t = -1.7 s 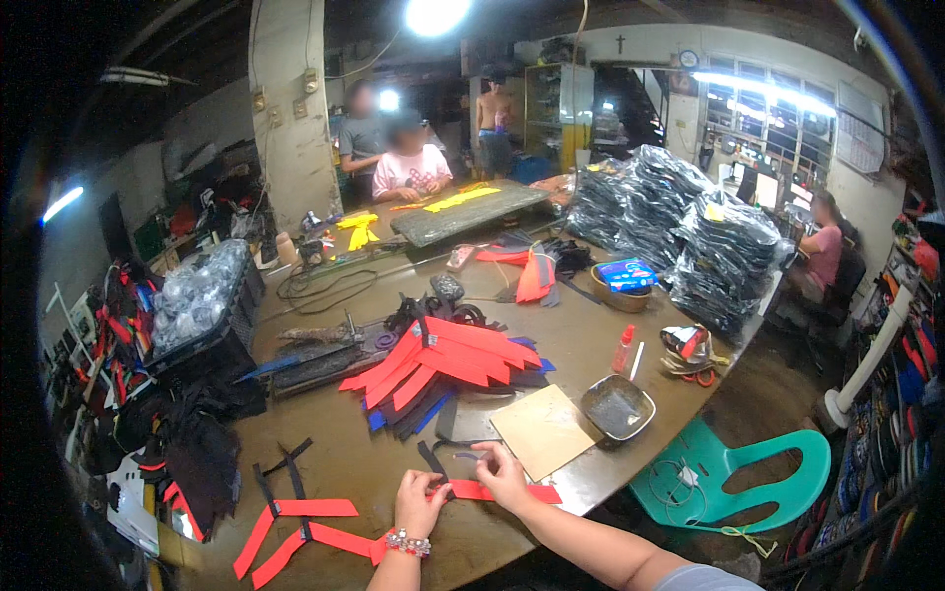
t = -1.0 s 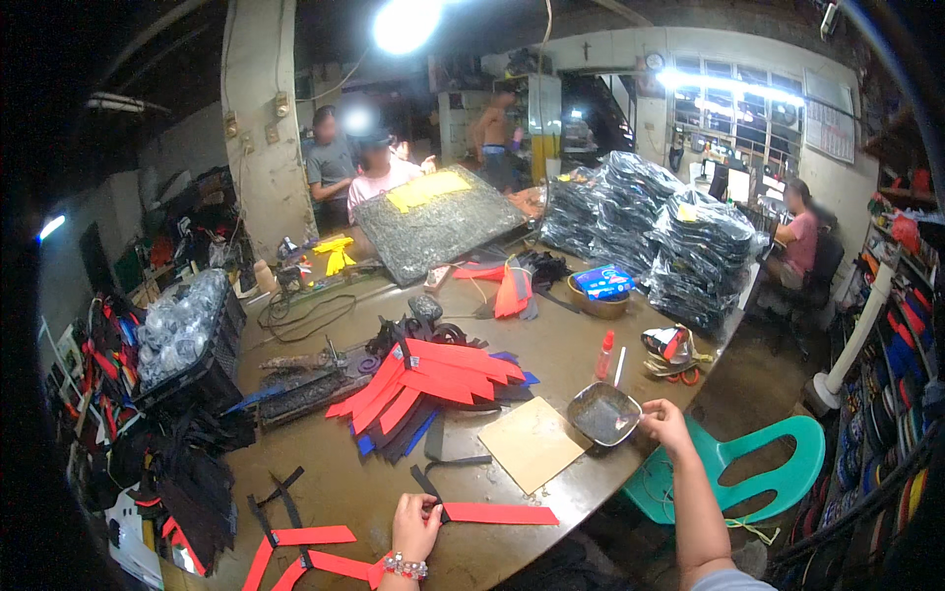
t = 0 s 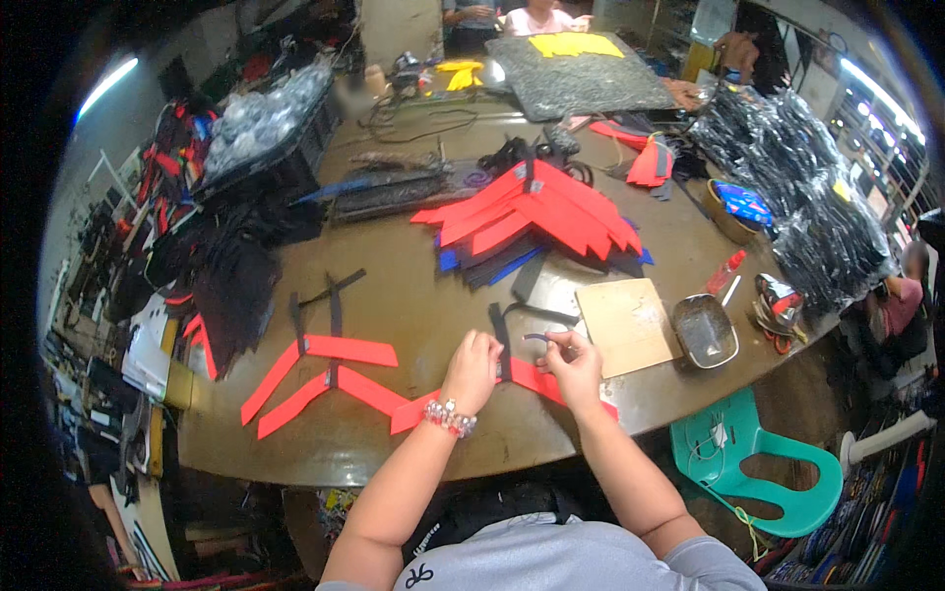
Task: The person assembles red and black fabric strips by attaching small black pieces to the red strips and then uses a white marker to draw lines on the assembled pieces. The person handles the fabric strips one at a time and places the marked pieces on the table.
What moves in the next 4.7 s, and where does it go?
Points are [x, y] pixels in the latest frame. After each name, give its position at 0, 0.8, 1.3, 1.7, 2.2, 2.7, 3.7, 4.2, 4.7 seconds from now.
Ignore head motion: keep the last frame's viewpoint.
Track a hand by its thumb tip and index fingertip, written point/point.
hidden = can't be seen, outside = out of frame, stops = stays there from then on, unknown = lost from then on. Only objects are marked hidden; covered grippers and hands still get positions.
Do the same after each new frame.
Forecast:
red V-shaped strap with black strip: [505, 368] [505, 370] [505, 370] [504, 370] [504, 371] [523, 380] [509, 370] stops
small purple applicator strip: [536, 337] [519, 347] [526, 360] [519, 373] [515, 377] [732, 350] [524, 351] [521, 354] [543, 340]
left hand: [494, 346]/[490, 346] [460, 336]/[458, 330] [461, 350]/[458, 343] [495, 382]/[490, 375] [490, 378]/[486, 373] [526, 381]/[529, 370] [501, 343]/[495, 344] [498, 341]/[491, 344] [504, 392]/[502, 381]
right hand: [553, 341]/[549, 334] [532, 351]/[529, 347] [536, 367]/[534, 362] [528, 382]/[530, 376] [523, 384]/[524, 377] [747, 351]/[751, 340] [540, 355]/[540, 350] [531, 363]/[534, 360] [555, 347]/[553, 345]

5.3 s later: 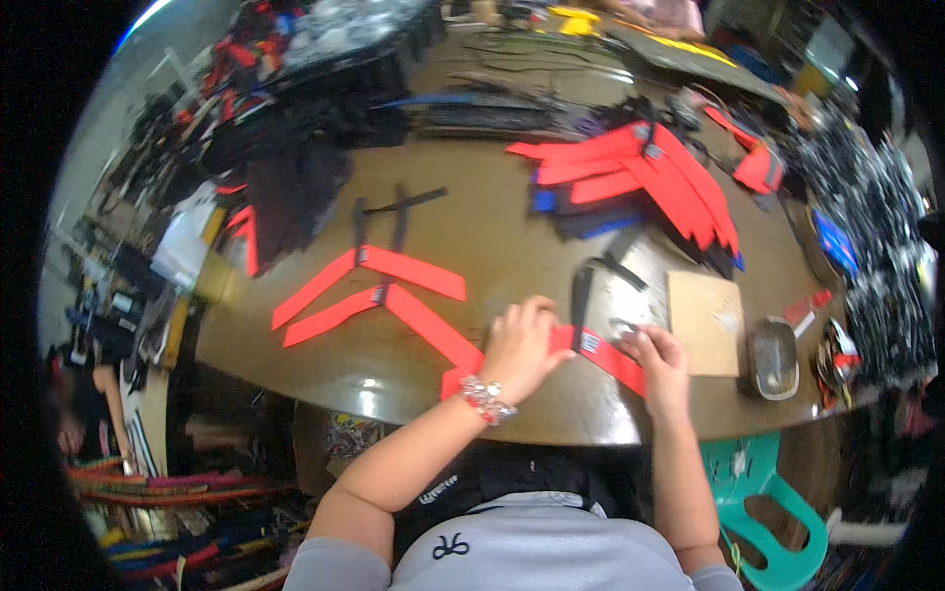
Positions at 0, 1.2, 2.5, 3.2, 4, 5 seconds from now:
red V-shaped strap with black strip: [577, 340] [661, 142] stops
red V-shaped strap with black strip: [360, 256] [578, 334] [574, 344] stops
small purple applicator strip: [626, 328] [784, 397] [589, 343] [685, 327] [793, 363] [633, 328]
left hand: [563, 345]/[552, 327] [559, 316]/[561, 305] [554, 359]/[556, 349] [560, 362]/[553, 357] [543, 330]/[557, 333] [571, 347]/[573, 338]
right hand: [630, 339]/[624, 329] [793, 404]/[797, 402] [605, 349]/[604, 343] [697, 345]/[698, 333] [791, 376]/[799, 365] [645, 339]/[641, 333]

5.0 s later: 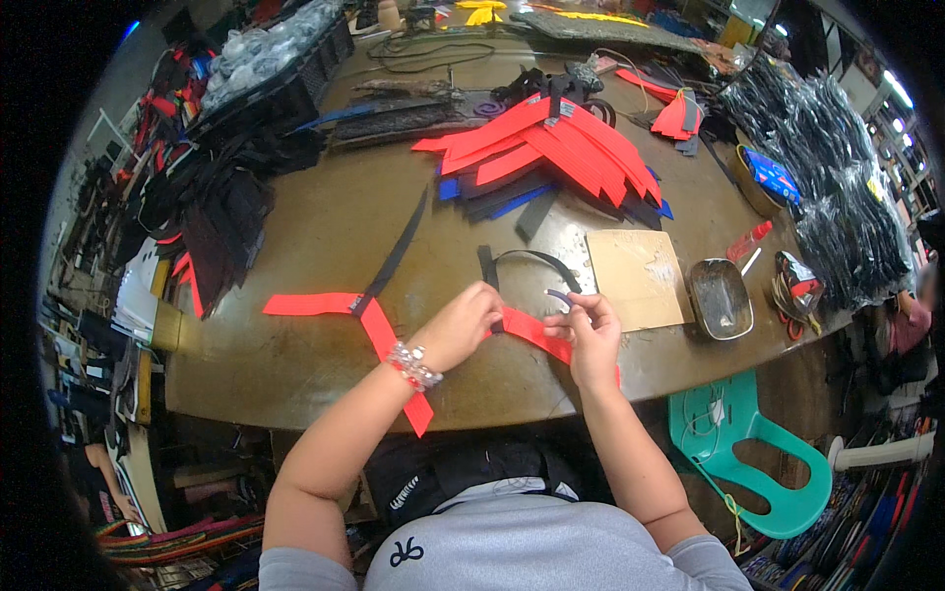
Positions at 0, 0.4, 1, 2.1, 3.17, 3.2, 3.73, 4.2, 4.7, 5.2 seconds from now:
red V-shaped strap with black strip: [498, 319] [500, 316] [499, 318] [491, 319] [540, 115] stops
red V-shaped strap with black strip: [360, 304] [360, 304] [360, 304] [360, 304] [463, 333] [481, 335] [515, 335] stops
small purple applicator strip: [560, 295] [540, 310] [513, 328] [510, 299] [740, 299] [753, 316] [655, 289] [527, 321] stops
left hand: [499, 326]/[499, 317] [502, 331]/[497, 321] [494, 324]/[489, 321] [491, 304]/[485, 307] [440, 353]/[439, 326] [459, 355]/[459, 328] [521, 329]/[507, 316] [502, 317]/[492, 317] [500, 319]/[493, 322] [475, 300]/[477, 309]
right hand: [574, 304]/[569, 299] [553, 319]/[551, 312] [526, 339]/[529, 330] [525, 305]/[525, 300] [734, 283]/[731, 280] [747, 307]/[745, 303] [666, 302]/[660, 292] [538, 330]/[540, 324] stops

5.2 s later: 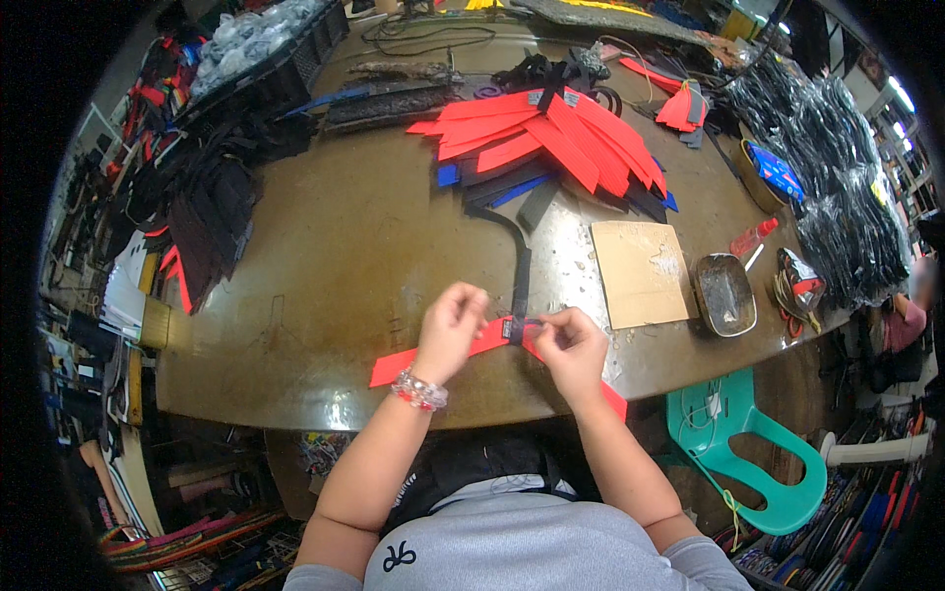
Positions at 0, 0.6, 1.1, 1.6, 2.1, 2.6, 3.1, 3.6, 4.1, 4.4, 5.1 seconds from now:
red V-shaped strap with black strip: [515, 331] [513, 331] [513, 329] [513, 325] [513, 324] [537, 335] [497, 320] [500, 320] [498, 321] [505, 326] [498, 312]
small purple applicator strip: [532, 322] [526, 322] [540, 312] [540, 316] [537, 307] [791, 320] [709, 273] [526, 305] [589, 287] [600, 282] [520, 311]
left hand: [476, 293]/[477, 302] [497, 325]/[491, 321] [497, 349]/[489, 339] [490, 326]/[482, 325] [435, 289]/[428, 281] [537, 342]/[558, 322] [460, 312]/[475, 316] [499, 298]/[489, 298] [499, 342]/[494, 343] [525, 322]/[519, 307] [479, 294]/[476, 296]
right hand: [544, 324]/[544, 323] [537, 325]/[539, 324] [552, 313]/[548, 315] [552, 317]/[550, 316] [548, 312]/[551, 308] [785, 320]/[779, 312] [720, 299]/[716, 289] [536, 312]/[539, 311] [589, 291]/[585, 291] [609, 290]/[601, 288] [530, 314]/[537, 314]

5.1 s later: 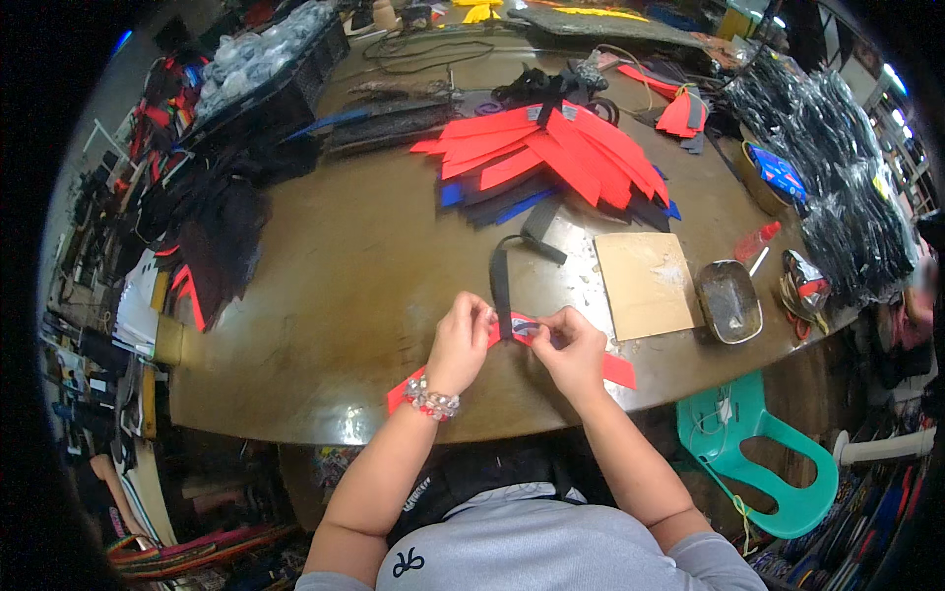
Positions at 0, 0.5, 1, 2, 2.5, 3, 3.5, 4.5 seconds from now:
red V-shaped strap with black strip: [505, 327] [505, 325] [502, 323] [503, 328] [506, 326] [461, 289] [548, 111] [552, 106]
small purple applicator strip: [526, 325] [526, 311] [539, 296] [557, 302] [573, 297] [487, 327] hidden hidden
left hand: [486, 310]/[483, 311] [466, 294]/[467, 299] [450, 289]/[454, 293] [505, 328]/[495, 310] [514, 314]/[512, 316] [430, 304]/[412, 291] [446, 314]/[436, 293] [507, 347]/[501, 310]
right hand: [536, 328]/[543, 328] [540, 314]/[541, 315] [548, 303]/[547, 303] [580, 301]/[574, 296] [585, 307]/[579, 301] [510, 310]/[507, 301] [569, 99]/[565, 101] [397, 108]/[398, 107]

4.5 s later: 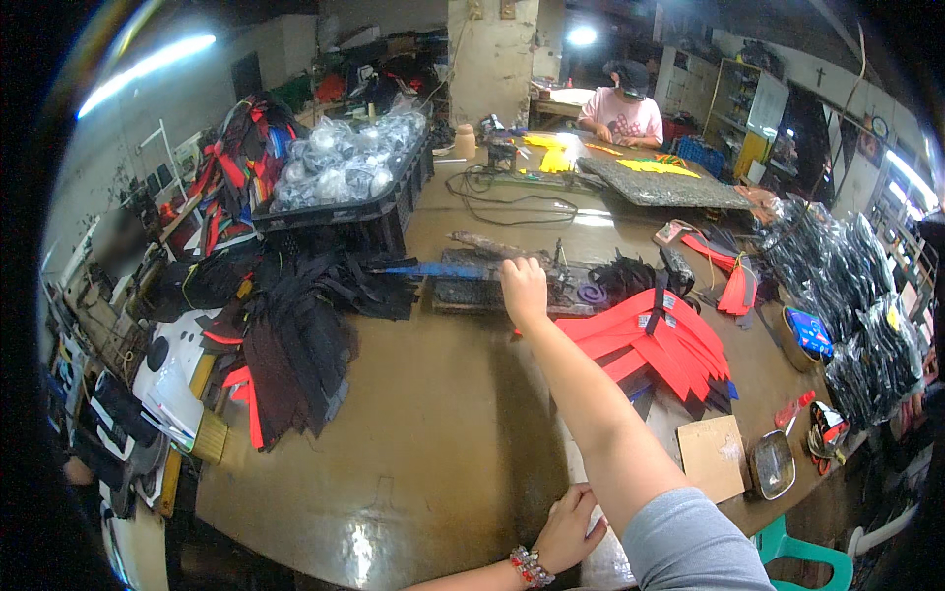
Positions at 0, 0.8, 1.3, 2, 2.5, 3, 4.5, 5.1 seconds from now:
white marker: [790, 424] [790, 424] [790, 424] [788, 413] [857, 408] [827, 413] [767, 540] [654, 549]
bundle of yellow cardboard templates: [825, 440] [825, 440] [825, 440] [825, 440] [825, 440] [811, 443] [639, 536] [617, 489]
left hand: [605, 523]/[602, 492] [262, 423]/[258, 416] unknown
right hand: [504, 273]/[505, 272] [616, 547]/[616, 537] [595, 563]/[600, 551] [779, 422]/[782, 425] [848, 403]/[846, 410] [823, 407]/[818, 415] [736, 537]/[731, 512] [629, 558]/[648, 522]

